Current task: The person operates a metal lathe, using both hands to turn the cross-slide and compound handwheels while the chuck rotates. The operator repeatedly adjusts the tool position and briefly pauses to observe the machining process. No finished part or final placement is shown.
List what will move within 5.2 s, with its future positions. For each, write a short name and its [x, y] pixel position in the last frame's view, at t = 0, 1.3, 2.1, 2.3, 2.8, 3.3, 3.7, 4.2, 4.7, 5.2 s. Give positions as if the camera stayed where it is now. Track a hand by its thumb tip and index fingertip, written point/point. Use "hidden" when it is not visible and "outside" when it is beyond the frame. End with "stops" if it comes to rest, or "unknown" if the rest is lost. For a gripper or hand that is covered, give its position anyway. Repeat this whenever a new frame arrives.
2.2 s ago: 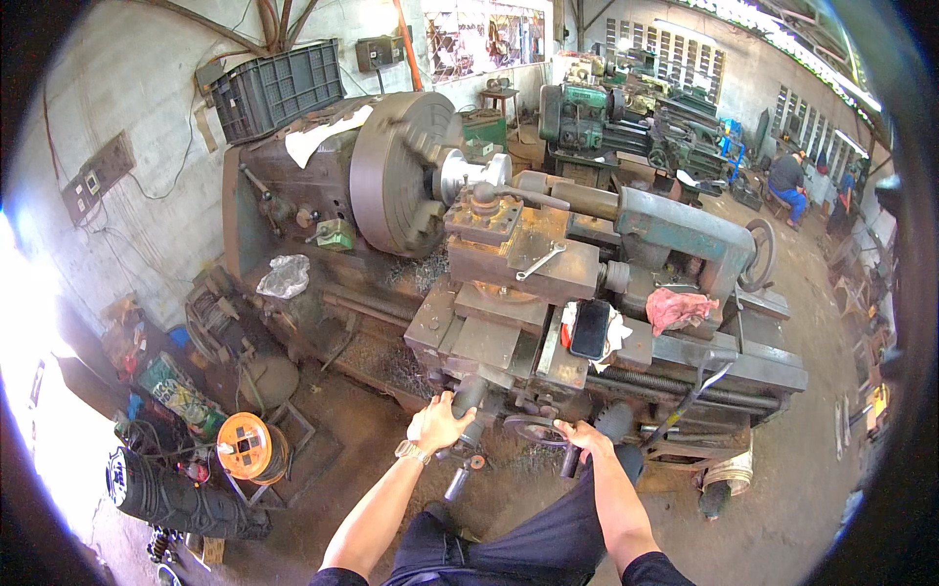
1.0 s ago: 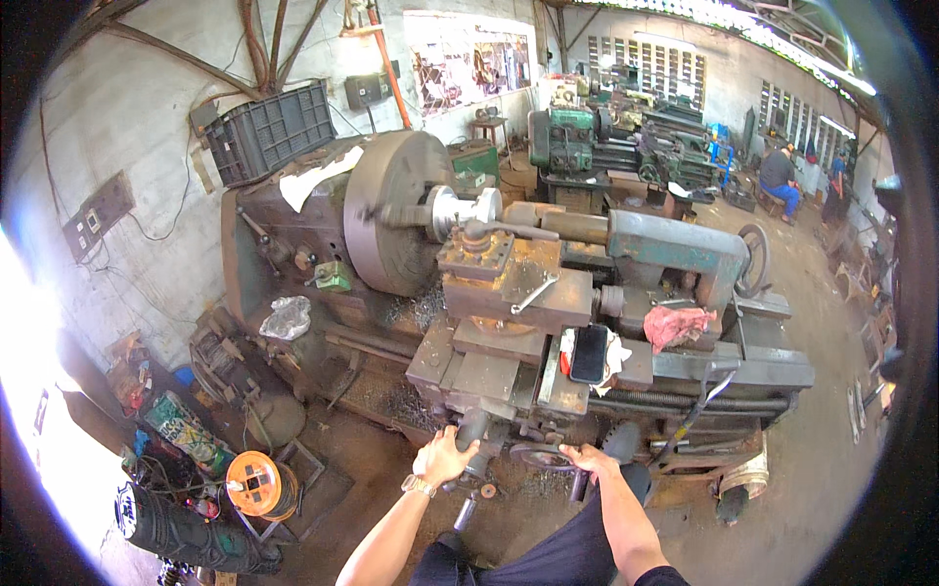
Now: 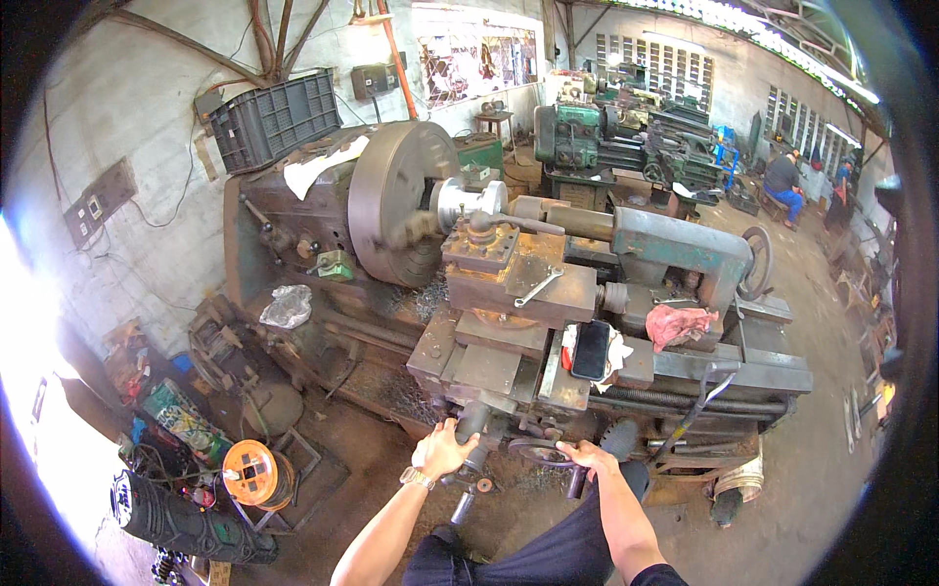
spoked metal carriage handwheel with crank handle: [544, 453] [561, 443] [578, 444] [574, 445] [553, 454] [549, 453] stops
left hand: [479, 437]/[451, 424] [492, 431]/[463, 423] [517, 415]/[485, 410] [514, 420]/[483, 413] [490, 436]/[463, 425] [487, 437]/[460, 427] [483, 438]/[458, 427] stops
right hand: [558, 442]/[573, 463] [582, 425]/[590, 427] [585, 419]/[590, 429] [585, 420]/[587, 435] [575, 440]/[579, 455] [569, 442]/[575, 458] [566, 444]/[573, 459] [564, 443]/[567, 458] [564, 442]/[567, 448] [575, 443]/[592, 454]

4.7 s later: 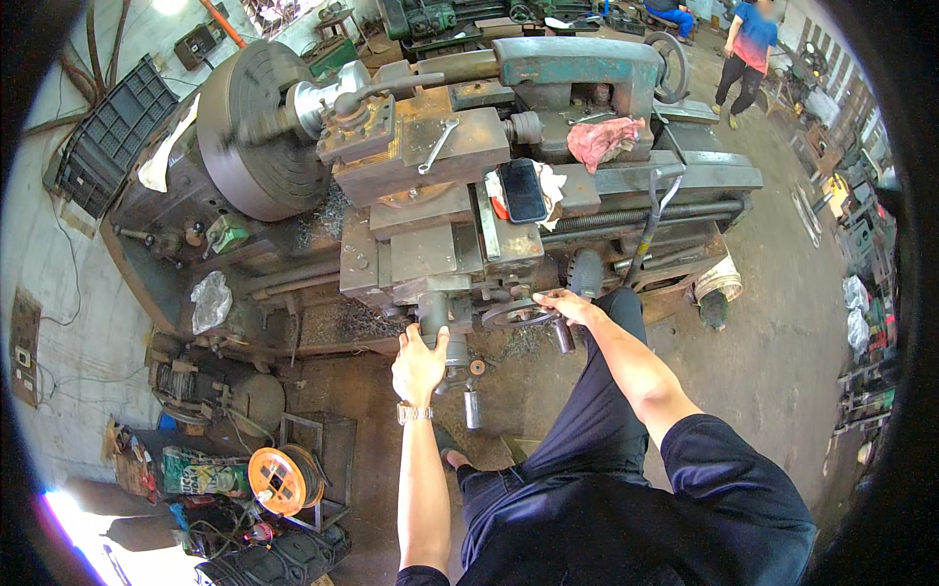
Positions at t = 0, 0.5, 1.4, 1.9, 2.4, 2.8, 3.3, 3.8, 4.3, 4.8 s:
right hand: [534, 297]/[540, 301] [546, 293]/[566, 297] [548, 296]/[561, 300] [552, 295]/[555, 299] [557, 293]/[560, 298] [560, 294]/[561, 299] [564, 295]/[561, 302] [522, 298]/[544, 303] [495, 310]/[527, 317] [501, 312]/[527, 318]

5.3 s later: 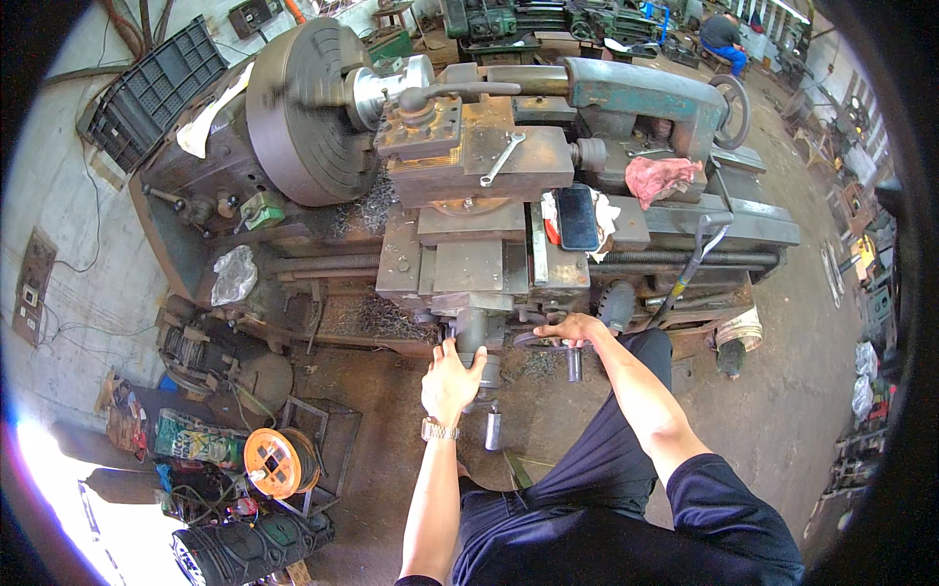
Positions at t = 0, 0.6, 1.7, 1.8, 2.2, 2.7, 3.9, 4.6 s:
right hand: [535, 334]/[562, 345] [541, 331]/[571, 344] [561, 337]/[574, 343] [561, 336]/[572, 343] [566, 335]/[578, 344] [555, 332]/[567, 342] [555, 326]/[566, 337] [564, 324]/[572, 336]

